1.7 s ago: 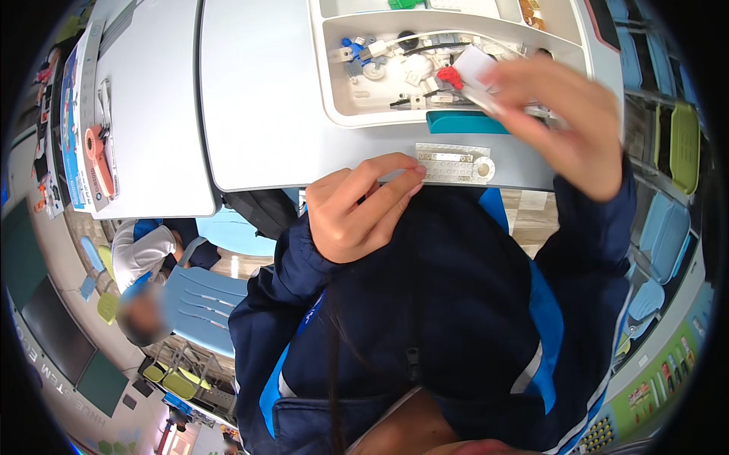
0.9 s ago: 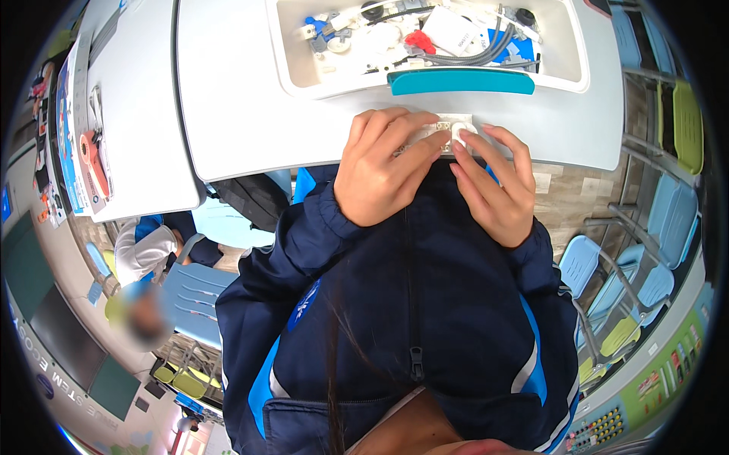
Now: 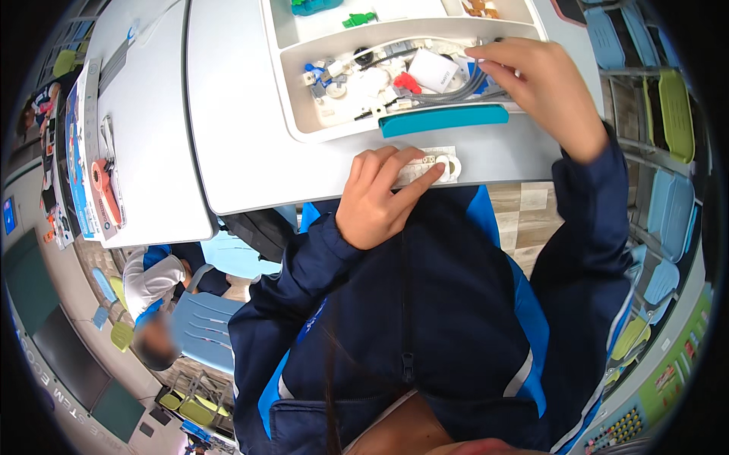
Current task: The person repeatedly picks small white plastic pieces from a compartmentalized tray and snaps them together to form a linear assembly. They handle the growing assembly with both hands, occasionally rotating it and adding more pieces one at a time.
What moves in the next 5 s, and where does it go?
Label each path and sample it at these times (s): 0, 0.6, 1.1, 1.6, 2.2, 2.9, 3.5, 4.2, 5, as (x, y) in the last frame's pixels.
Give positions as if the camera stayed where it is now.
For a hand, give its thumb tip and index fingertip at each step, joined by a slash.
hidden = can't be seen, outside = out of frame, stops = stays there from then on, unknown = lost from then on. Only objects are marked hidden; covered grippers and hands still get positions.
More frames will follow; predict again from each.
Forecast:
white rounded tile: hidden hidden (484, 171) (453, 161) (455, 165) stops
white round cupped piece: hidden hidden hidden hidden hidden hidden (480, 157) (359, 178) (377, 182)
left hand: (411, 189)/(441, 169) (420, 190)/(441, 172) (419, 187)/(440, 165) (419, 186)/(436, 167) (421, 191)/(442, 169) (382, 202)/(379, 199) (407, 192)/(391, 155) (354, 178)/(370, 169) (385, 181)/(387, 171)
right hand: (497, 65)/(482, 54) (468, 61)/(466, 57) (485, 175)/(481, 158) (454, 167)/(451, 151) (454, 166)/(453, 162) (396, 77)/(372, 78) (492, 145)/(476, 126) (553, 130)/(550, 117) (528, 61)/(503, 40)

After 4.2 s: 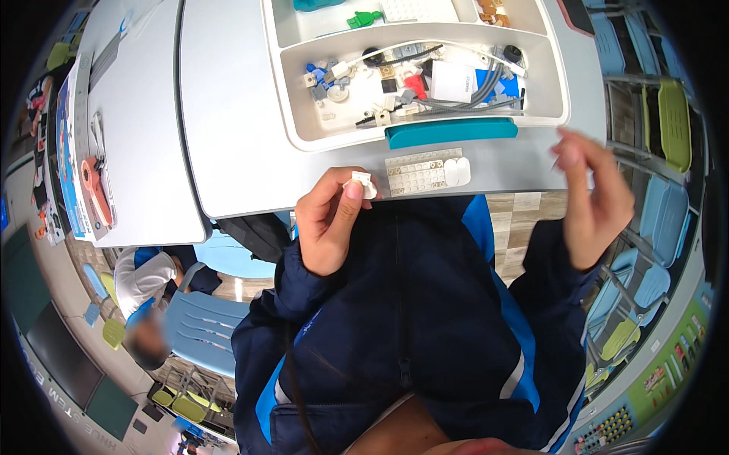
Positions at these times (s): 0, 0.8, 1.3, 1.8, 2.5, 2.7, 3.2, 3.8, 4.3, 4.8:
white round cupped piece: (361, 185) (378, 188) (375, 188) (382, 184) (385, 186) (386, 187) (385, 188) (386, 196) (385, 197) (380, 194)
white paper packet: (452, 82) (452, 82) (452, 82) (452, 82) (452, 82) (452, 82) (452, 82) (480, 99) (471, 85) (471, 85)
left hand: (357, 185)/(373, 176) (387, 187)/(389, 177) (384, 189)/(388, 179) (394, 186)/(397, 177) (398, 184)/(399, 174) (398, 186)/(399, 176) (396, 190)/(398, 179) (395, 195)/(402, 184) (395, 200)/(395, 185) (392, 194)/(391, 185)
right hand: (563, 148)/(561, 134) (537, 70)/(514, 47) (561, 66)/(537, 43) (459, 173)/(447, 164) (452, 172)/(443, 161) (454, 172)/(444, 163) (458, 174)/(441, 163) (475, 82)/(471, 74) (463, 71)/(447, 62) (468, 96)/(468, 92)

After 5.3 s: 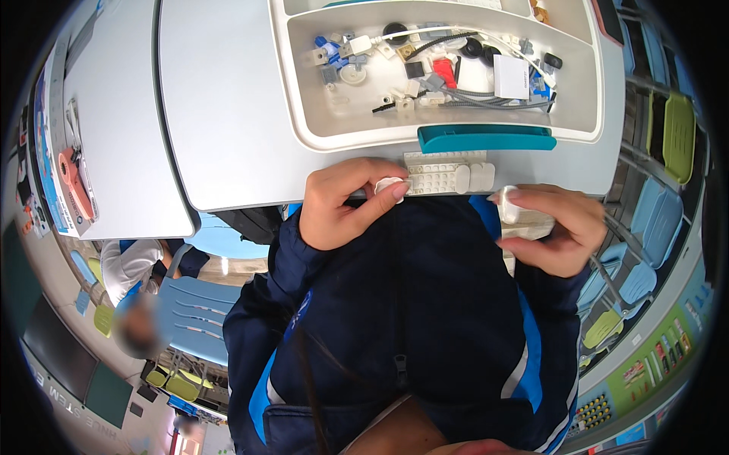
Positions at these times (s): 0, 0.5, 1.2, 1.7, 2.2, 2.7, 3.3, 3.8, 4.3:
white studded base assembly: (449, 175) (446, 173) (430, 171) (427, 173) (427, 175) (435, 174) (449, 176) (446, 173) (445, 182)
white rounded tile: (476, 176) (476, 173) hidden hidden hidden hidden (475, 181) (472, 186) (460, 206)
white rounded tile: (489, 176) (487, 174) hidden hidden hidden hidden (488, 182) (483, 190) (466, 216)
white round cupped piece: (390, 187) (393, 183) (392, 178) (392, 175) (396, 174) (398, 173) (401, 180) (408, 159) (424, 146)
white rounded tile: (462, 179) hidden hidden hidden hidden hidden (461, 181) (461, 181) (454, 196)
white rounded tile: (508, 205) (461, 172) (449, 176) hidden hidden hidden (445, 182) (447, 176) (447, 183)
white connector piece: hidden hidden hidden hidden hidden hidden hidden (530, 129) (501, 170)
left hand: (402, 189)/(402, 175) (405, 184)/(404, 170) (404, 182)/(403, 167) (405, 177)/(403, 161) (408, 177)/(407, 161) (412, 171)/(409, 168) (411, 182)/(406, 162) (415, 177)/(413, 141) (421, 166)/(416, 129)
right hand: (510, 216)/(514, 193) (487, 226)/(462, 173) (454, 175)/(448, 162) (452, 166)/(446, 158) (453, 169)/(441, 160) (454, 212)/(447, 183) (471, 55)/(473, 46) (538, 156)/(556, 133) (507, 187)/(518, 164)

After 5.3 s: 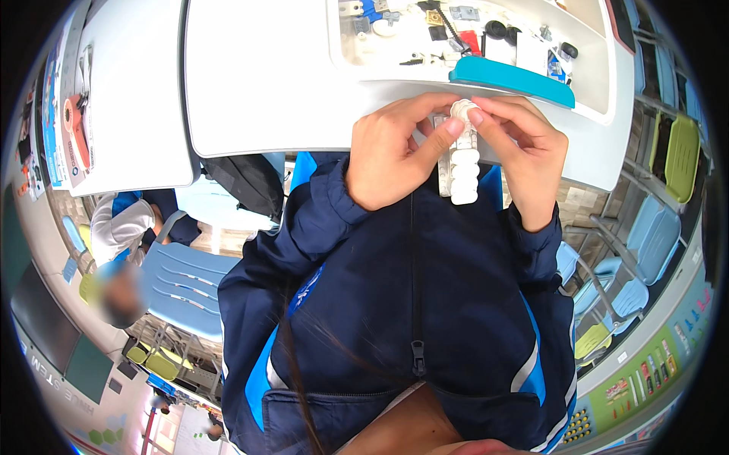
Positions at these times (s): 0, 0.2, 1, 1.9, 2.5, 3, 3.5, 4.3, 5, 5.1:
white studded base assembly: (459, 157) (461, 157) (457, 158) (449, 154) (449, 146) (449, 145) (446, 147) stops
white rounded tile: (464, 185) (464, 187) (460, 188) (476, 170) (481, 147) (482, 148) (474, 163) (459, 171) stops
white rounded tile: (464, 197) (464, 198) (461, 197) (487, 175) (492, 148) (494, 150) (484, 169) (464, 181) (466, 186) (465, 187)
white round cupped piece: (464, 113) (464, 113) (452, 118) (414, 142) (409, 150) (409, 145) (408, 134) (421, 116) stops
white rounded tile: (464, 172) (465, 173) (459, 174) (463, 165) (467, 148) (468, 148) (461, 157) (453, 160) stops
white rounded tile: (464, 158) (465, 160) (457, 160) (451, 159) (452, 149) (452, 147) (448, 150) stops
small white clip piece: hidden hidden hidden hidden hidden (568, 145) (501, 136) (447, 123) stops
left hand: (461, 126)/(455, 102) (471, 135)/(456, 105) (455, 134)/(465, 108) (421, 170)/(404, 119) (424, 165)/(418, 123) (421, 159)/(420, 119) (408, 148)/(418, 106) (409, 138)/(406, 107) (419, 143)/(413, 101) (419, 143)/(417, 99)
right hand: (476, 116)/(477, 98) (475, 112)/(477, 94) (518, 167)/(526, 147) (537, 67)/(511, 31) (507, 48)/(502, 40) (565, 160)/(570, 131) (509, 143)/(508, 122) (472, 118)/(458, 108) (467, 119)/(455, 106) (463, 127)/(450, 110)

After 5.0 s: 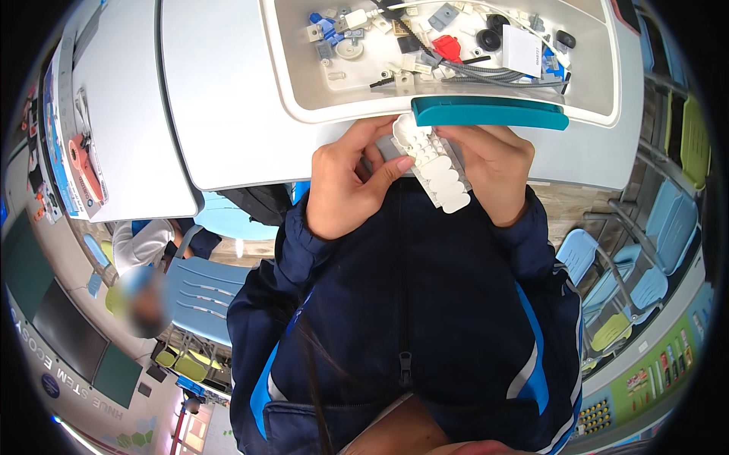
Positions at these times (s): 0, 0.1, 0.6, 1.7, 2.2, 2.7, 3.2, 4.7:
white studded base assembly: (433, 165) (432, 166) (436, 177) (451, 152) (445, 148) (451, 168) (421, 168) (453, 158)
white rounded tile: (451, 192) (450, 194) (453, 203) (486, 155) (480, 138) hidden hidden hidden
white rounded tile: (457, 204) (456, 205) (460, 212) (499, 157) (494, 138) hidden hidden hidden
white round cupped piece: (409, 130) (409, 131) (414, 148) (411, 154) (403, 160) (407, 176) (401, 167) (410, 166)
white rounded tile: (444, 181) (443, 182) (447, 192) (470, 154) (465, 142) hidden hidden hidden
white rounded tile: (437, 167) (436, 169) (439, 181) (453, 154) (448, 146) hidden hidden hidden
white paper packet: (522, 51) (522, 51) (522, 51) (522, 51) (543, 68) (567, 68) hidden hidden
left hand: (407, 162)/(396, 118) (406, 162)/(399, 115) (404, 171)/(411, 121) (431, 183)/(420, 128) (420, 170)/(414, 125) (415, 184)/(412, 152) (406, 174)/(407, 137) (406, 176)/(413, 136)
right hand: (456, 131)/(440, 121) (453, 139)/(435, 125) (465, 157)/(442, 137) (502, 23)/(500, 22) (545, 73)/(539, 56) (596, 92)/(601, 84) (535, 40)/(511, 8) (514, 62)/(473, 37)

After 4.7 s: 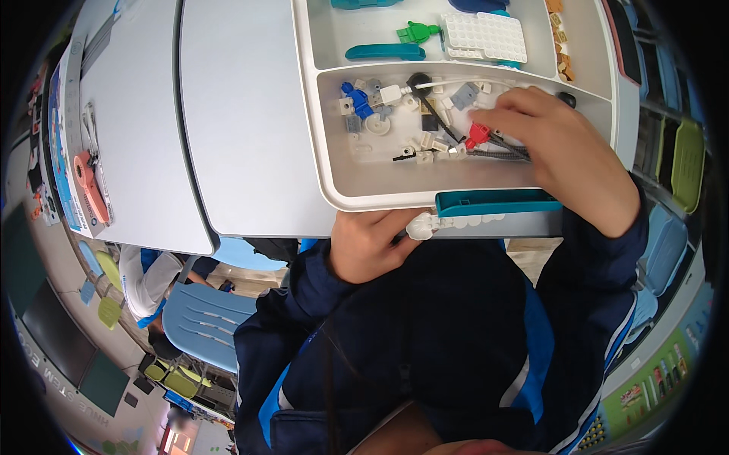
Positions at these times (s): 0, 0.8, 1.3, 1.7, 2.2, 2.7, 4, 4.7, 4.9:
white studded base assembly: (458, 222) (454, 219) (450, 217) (439, 229) stops
white rounded tile: hidden hidden (479, 225) (462, 245) stops
white rounded tile: hidden hidden (490, 227) (470, 252) stops
white round cupped piece: (420, 227) (417, 225) (412, 219) stops
white rounded tile: hidden hidden (466, 223) (452, 239) stops
white rounded tile: hidden hidden (452, 222) (441, 231) stops
small white clip piece: hidden (439, 155) (509, 266) (465, 207) (441, 205) (436, 206) (442, 206) (438, 204) (435, 205)
left hand: (416, 234)/(425, 202) (412, 230)/(421, 201) (405, 225)/(422, 185) (396, 219)/(418, 190) (403, 219)/(424, 184) (404, 222)/(423, 184) (407, 224)/(423, 185) (402, 223)/(422, 190) (402, 221)/(423, 191)
right hand: (521, 139)/(488, 116) (458, 152)/(455, 143) (516, 263)/(512, 246) (476, 213)/(468, 200) (465, 213)/(453, 206) (453, 216)/(447, 208) (457, 214)/(454, 202) (450, 208)/(449, 200) (448, 209)/(448, 204)

